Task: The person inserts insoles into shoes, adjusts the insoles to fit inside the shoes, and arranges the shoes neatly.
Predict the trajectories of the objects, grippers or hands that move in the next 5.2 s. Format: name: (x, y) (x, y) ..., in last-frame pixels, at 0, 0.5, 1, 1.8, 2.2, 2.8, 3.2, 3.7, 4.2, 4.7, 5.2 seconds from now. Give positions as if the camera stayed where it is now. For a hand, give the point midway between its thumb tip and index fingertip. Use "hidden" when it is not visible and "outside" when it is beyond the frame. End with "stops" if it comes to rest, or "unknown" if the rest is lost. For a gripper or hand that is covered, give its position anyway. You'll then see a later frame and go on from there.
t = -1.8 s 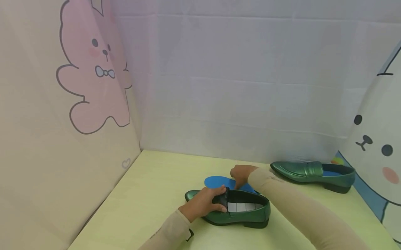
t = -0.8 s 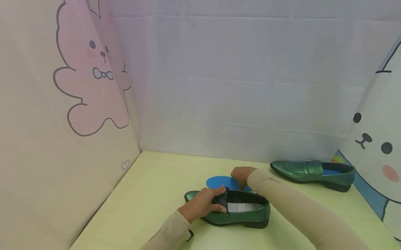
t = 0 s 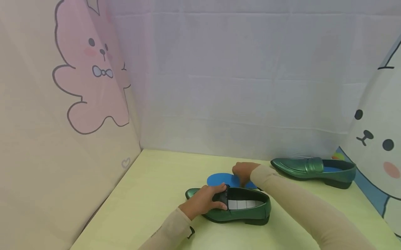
blue insole: (235, 181) (236, 179) (243, 174) (250, 174) (258, 181) (259, 187) (253, 191) (244, 196) (238, 197) (236, 199) (234, 200)
right hand: (238, 183) (238, 179) (247, 176) (258, 175) (266, 181) (267, 185) (260, 189) (249, 196) (244, 197) (240, 198) (239, 199)

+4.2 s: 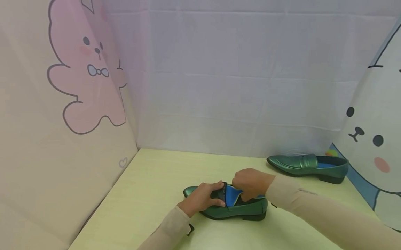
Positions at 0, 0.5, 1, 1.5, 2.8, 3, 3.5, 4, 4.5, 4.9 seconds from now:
blue insole: (236, 194) (234, 196) (231, 197) (229, 199) hidden hidden hidden hidden hidden (228, 201)
right hand: (242, 194) (238, 195) (237, 196) (234, 198) (232, 199) (231, 199) (230, 200) (229, 201) stops

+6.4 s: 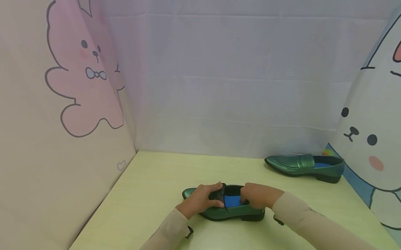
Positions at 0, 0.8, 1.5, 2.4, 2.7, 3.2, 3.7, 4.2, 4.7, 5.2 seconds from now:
right hand: (247, 205) (253, 204) (247, 203) (236, 205) (240, 203) (244, 202) (238, 207) (237, 207) (232, 197) (236, 197)

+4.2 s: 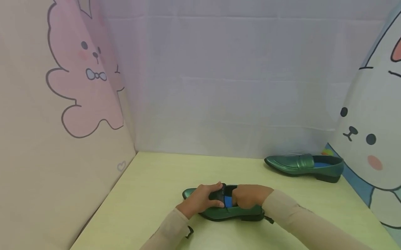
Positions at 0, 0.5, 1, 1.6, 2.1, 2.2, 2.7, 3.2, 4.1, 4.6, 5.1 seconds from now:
metallic green loafer: (224, 206) (225, 205) (224, 205) (224, 205) (224, 206) (224, 206) (224, 204) (223, 204) (226, 204) (235, 203) (262, 194)
left hand: (223, 195) (223, 194) (224, 194) (226, 192) (236, 195) (236, 195) (225, 198) (212, 200) (201, 187) stops
right hand: (238, 207) (233, 197) (237, 197) (237, 197) (237, 197) (237, 197) (238, 197) (224, 196) (223, 201) (236, 200) (262, 191)

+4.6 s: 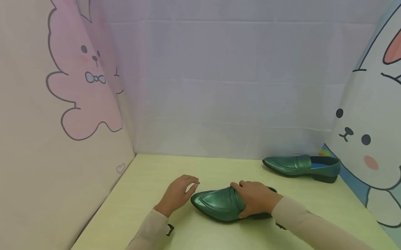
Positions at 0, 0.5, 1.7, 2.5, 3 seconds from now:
metallic green loafer: (234, 203) (260, 195) (310, 190) (313, 192) (315, 192)
right hand: (234, 201) (260, 191) (309, 188) (314, 189) (315, 189)

